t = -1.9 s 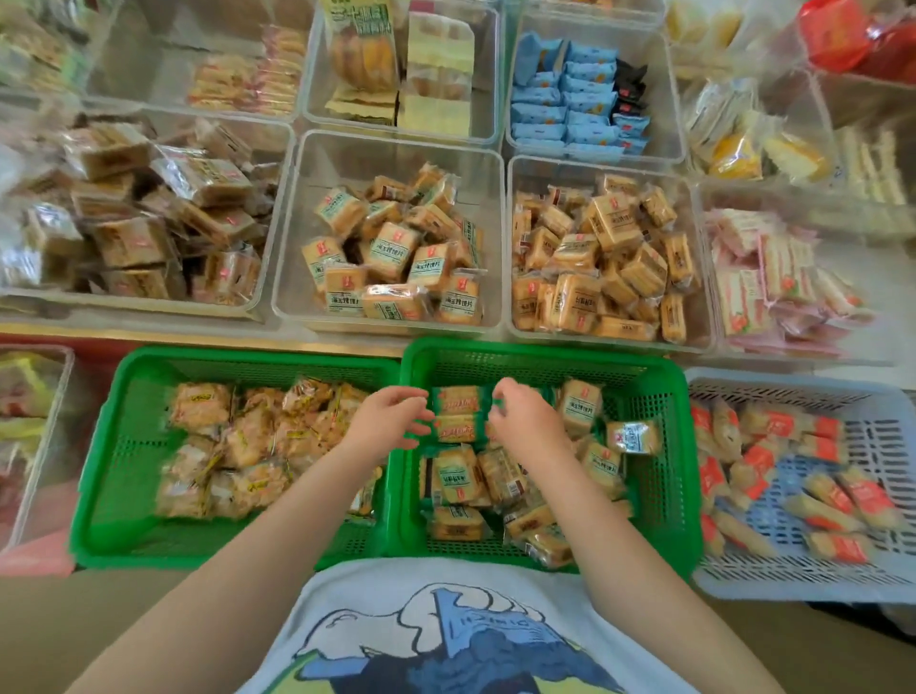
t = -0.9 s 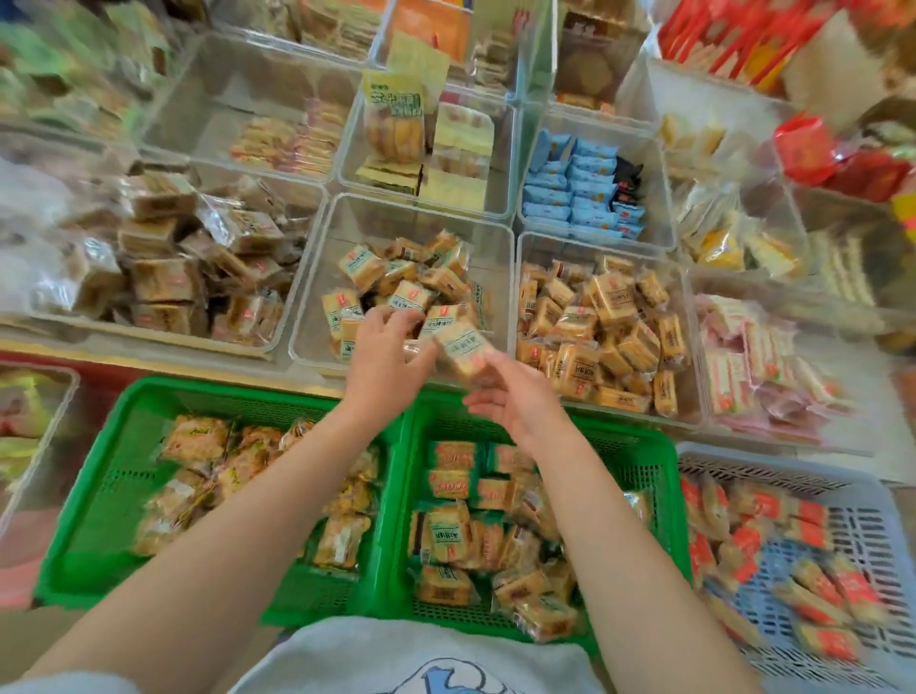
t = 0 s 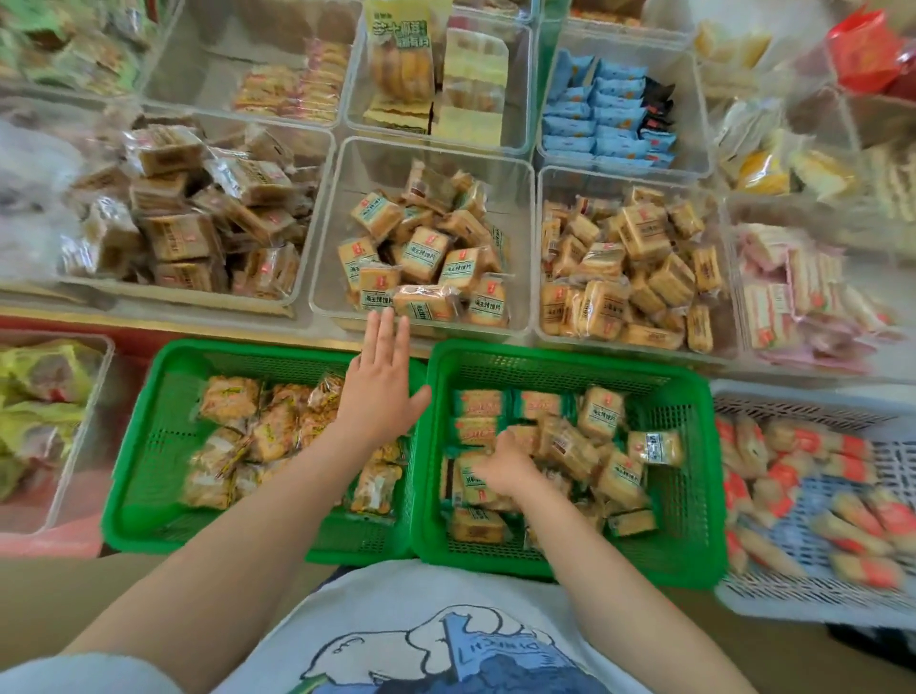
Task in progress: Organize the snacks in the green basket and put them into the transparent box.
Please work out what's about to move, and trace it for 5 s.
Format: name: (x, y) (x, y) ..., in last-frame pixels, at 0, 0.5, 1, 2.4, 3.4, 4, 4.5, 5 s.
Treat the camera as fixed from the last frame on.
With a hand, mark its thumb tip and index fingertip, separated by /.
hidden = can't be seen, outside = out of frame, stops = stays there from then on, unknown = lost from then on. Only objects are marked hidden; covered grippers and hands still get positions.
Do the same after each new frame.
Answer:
wrapped cake with pale green label: (477, 479) (475, 396) (445, 231) (427, 236) stops
wrapped cake with pale green label: hidden hidden hidden (490, 477) (367, 221) stops
wrapped cake with pale green label: hidden hidden hidden hidden (492, 492) (496, 500) (456, 379) (366, 267)
left hand: (429, 380)/(396, 313) (416, 384)/(400, 311) (399, 392)/(395, 315) (434, 468)/(432, 439) (384, 322)/(387, 311) (437, 438)/(445, 427) (445, 382)/(427, 359) (357, 279)/(347, 265)
right hand: (476, 469)/(501, 436) (485, 405)/(496, 374) (450, 244)/(462, 241) (466, 485)/(484, 459) (486, 354)/(488, 331) (492, 492)/(502, 463) (467, 371)/(462, 356) (468, 350)/(470, 322)

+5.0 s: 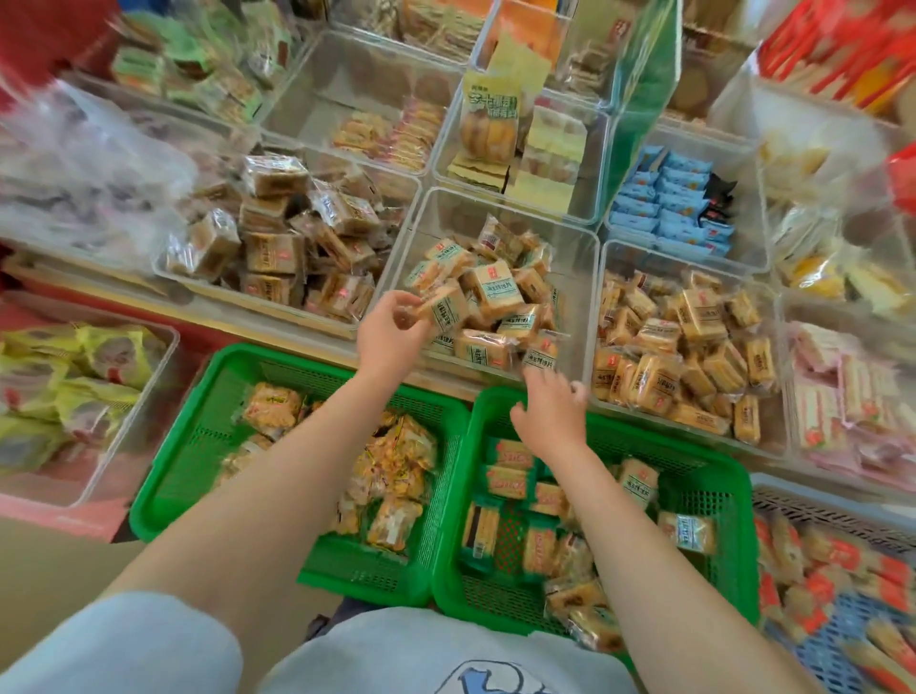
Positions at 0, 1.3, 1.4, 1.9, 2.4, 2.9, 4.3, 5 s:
wrapped cake with pale green label: hidden (524, 548) (517, 511) (500, 407) (565, 295) (572, 293) stops
wrapped cake with pale green label: hidden hidden hidden hidden hidden (594, 511) (590, 455) (563, 329)
left hand: (428, 318)/(421, 303) (495, 549)/(503, 500) (507, 544)/(512, 485) (495, 373)/(489, 401) (452, 414)/(460, 359) (475, 510)/(482, 450) (609, 480)/(601, 438) (484, 421)/(485, 347)
right hand: (517, 402)/(521, 375) (529, 511)/(525, 521) (539, 487)/(512, 492) (503, 403)/(508, 382) (562, 304)/(556, 308) (584, 474)/(577, 477) (629, 481)/(626, 429) (570, 362)/(565, 367)

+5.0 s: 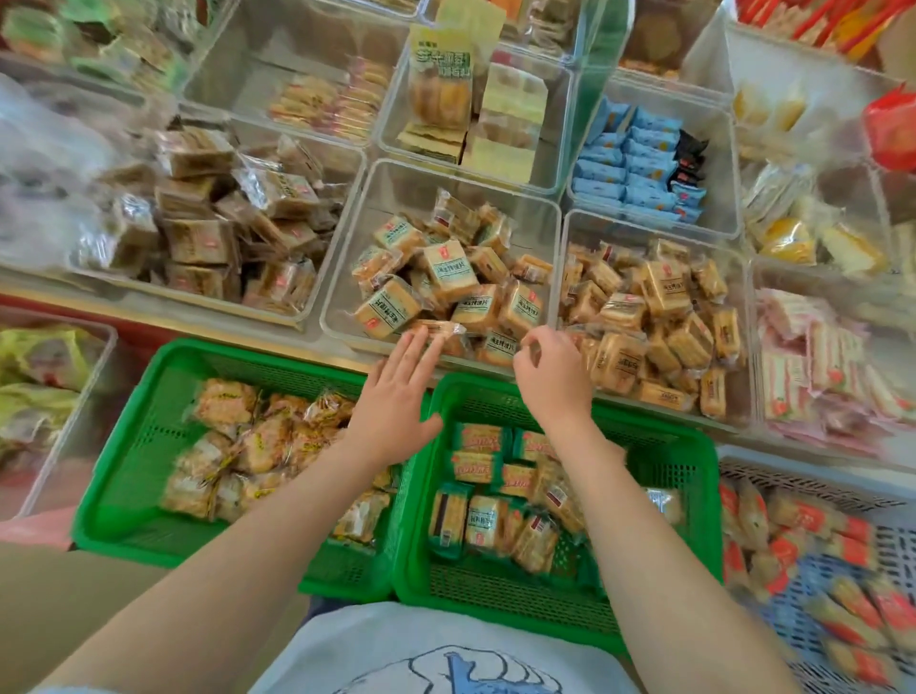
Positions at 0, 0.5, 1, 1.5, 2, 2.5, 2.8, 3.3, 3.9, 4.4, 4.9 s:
wrapped cake with pale green label: (485, 522) (481, 522) (508, 407) (493, 298) stops
wrapped cake with pale green label: (560, 497) (560, 497) (560, 497) (560, 497) (550, 486) (552, 463) (524, 392) (387, 212) stops
wrapped cake with pale green label: hidden hidden hidden hidden hidden hidden hidden hidden hidden (549, 507) (528, 423)
left hand: (441, 411)/(436, 332) (439, 501)/(438, 434) (450, 428)/(444, 369) (444, 419)/(439, 344) (497, 512)/(504, 465) (528, 484)/(538, 421) (519, 435)/(530, 365) (424, 243)/(399, 194) (467, 386)/(472, 351) (470, 493)/(470, 433) (530, 457)/(523, 386)
right hand: (527, 345)/(523, 349) (485, 521)/(493, 482) (534, 391)/(532, 376) (490, 352)/(495, 294) (563, 495)/(568, 478) (576, 449)/(566, 461) (555, 349)/(531, 387) (464, 316)/(480, 268) (535, 358)/(526, 355) (534, 511)/(542, 453) (549, 396)/(512, 406)

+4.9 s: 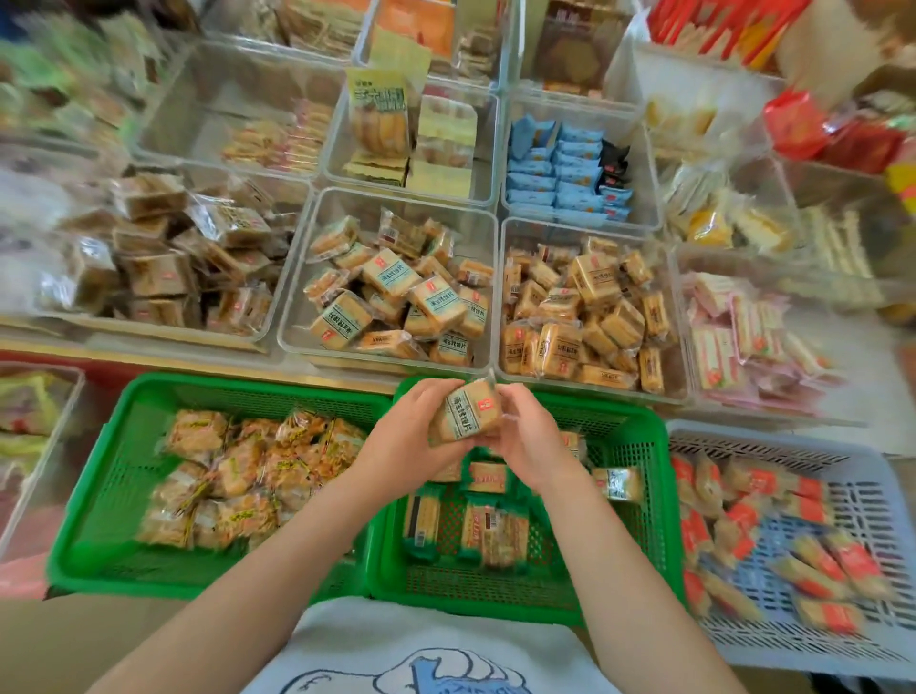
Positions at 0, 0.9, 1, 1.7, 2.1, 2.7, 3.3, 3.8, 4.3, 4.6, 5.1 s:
wrapped cake with pale green label: (469, 409) (429, 235) (434, 238) (449, 255) (449, 255) hidden hidden hidden hidden hidden hidden
wrapped cake with pale green label: (498, 538) (498, 538) (498, 538) (498, 537) (476, 459) (449, 279) (434, 243) stops
wrapped cake with pale green label: (617, 484) (617, 484) (617, 484) (617, 484) (617, 484) (617, 484) (617, 484) (602, 455) (584, 421) (465, 389) (389, 262)
left hand: (475, 440)/(464, 377) (422, 364)/(413, 318) (425, 374)/(416, 321) (422, 527)/(419, 478) (466, 466)/(454, 437) (395, 373)/(392, 345) (462, 431)/(463, 406) (536, 486)/(533, 472) (553, 443)/(536, 416) (451, 387)/(439, 381) (392, 310)/(374, 288)
right hand: (490, 386)/(458, 398) (436, 260)/(440, 244) (442, 266)/(443, 246) (479, 549)/(505, 513) (497, 458)/(465, 463) (449, 285)/(437, 298) (498, 416)/(489, 417) (623, 506)/(604, 466) (582, 440)/(591, 393) (465, 412)/(474, 346) (454, 397)/(469, 350)

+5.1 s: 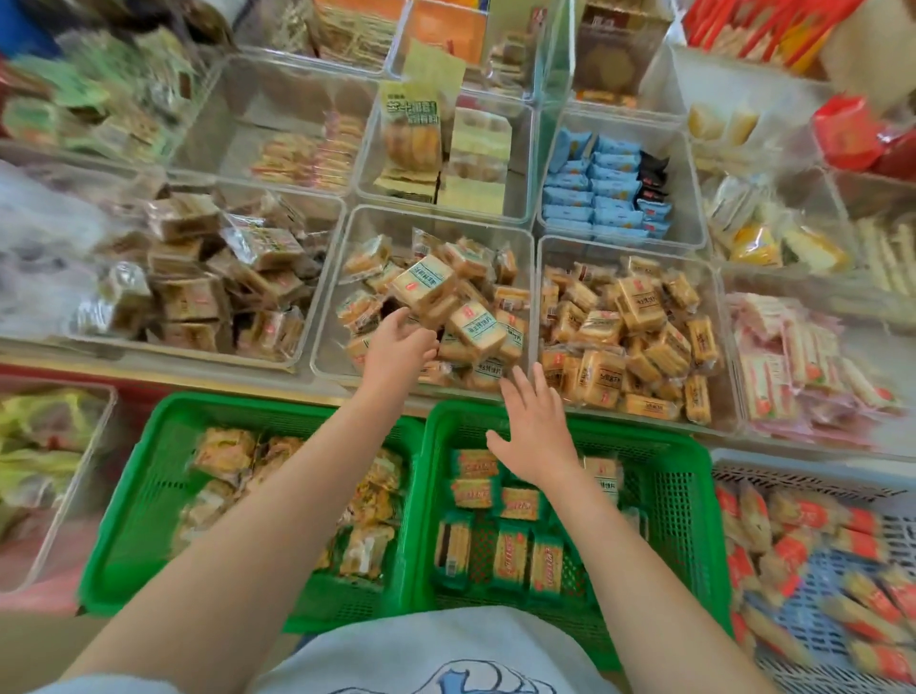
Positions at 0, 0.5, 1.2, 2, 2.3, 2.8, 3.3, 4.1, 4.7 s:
wrapped cake with pale green label: (603, 478) (592, 470) (528, 439) (485, 281) (475, 282) stops
wrapped cake with pale green label: hidden hidden hidden hidden hidden (600, 510) (494, 370) (435, 324) (435, 324)
left hand: (428, 336)/(408, 310) (500, 476)/(506, 476) (527, 466)/(525, 408) (507, 341)/(494, 302) (575, 480)/(571, 438) (595, 533)/(602, 467) (500, 392)/(487, 336) (496, 417)/(496, 378) (535, 465)/(532, 397)
right hand: (489, 424)/(504, 373) (590, 465)/(602, 444) (545, 454)/(531, 417) (539, 407)/(533, 382) (601, 493)/(615, 472) (593, 535)/(608, 459) (529, 401)/(550, 342) (556, 446)/(547, 439) (612, 498)/(606, 455)

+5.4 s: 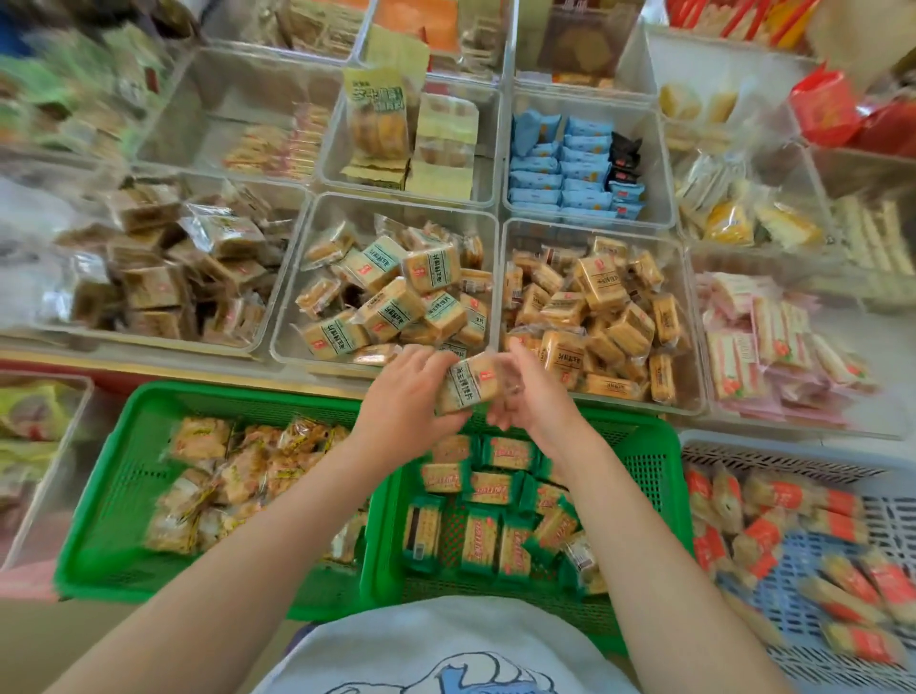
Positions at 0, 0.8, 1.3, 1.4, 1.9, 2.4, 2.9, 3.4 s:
wrapped cake with pale green label: (432, 268) (432, 268) (432, 268) (432, 268) (432, 268) (432, 268) (432, 268) (445, 233)
wrapped cake with pale green label: (471, 382) (359, 267) (359, 267) (359, 267) (359, 267) hidden hidden hidden
wrapped cake with pale green label: (582, 554) (582, 554) (591, 555) (593, 548) (553, 454) (354, 267) (371, 210) (359, 232)
left hand: (465, 409)/(453, 353) (428, 382)/(435, 337) (498, 532)/(499, 483) (506, 531)/(509, 481) (545, 476)/(537, 412) (371, 299)/(363, 249) (391, 249)/(383, 207) (382, 273)/(370, 229)
right hand: (504, 343)/(476, 373) (469, 410)/(462, 400) (567, 576)/(589, 523) (574, 559)/(591, 517) (553, 442)/(535, 426) (406, 316)/(412, 262) (380, 356)/(380, 306) (380, 291)/(399, 250)

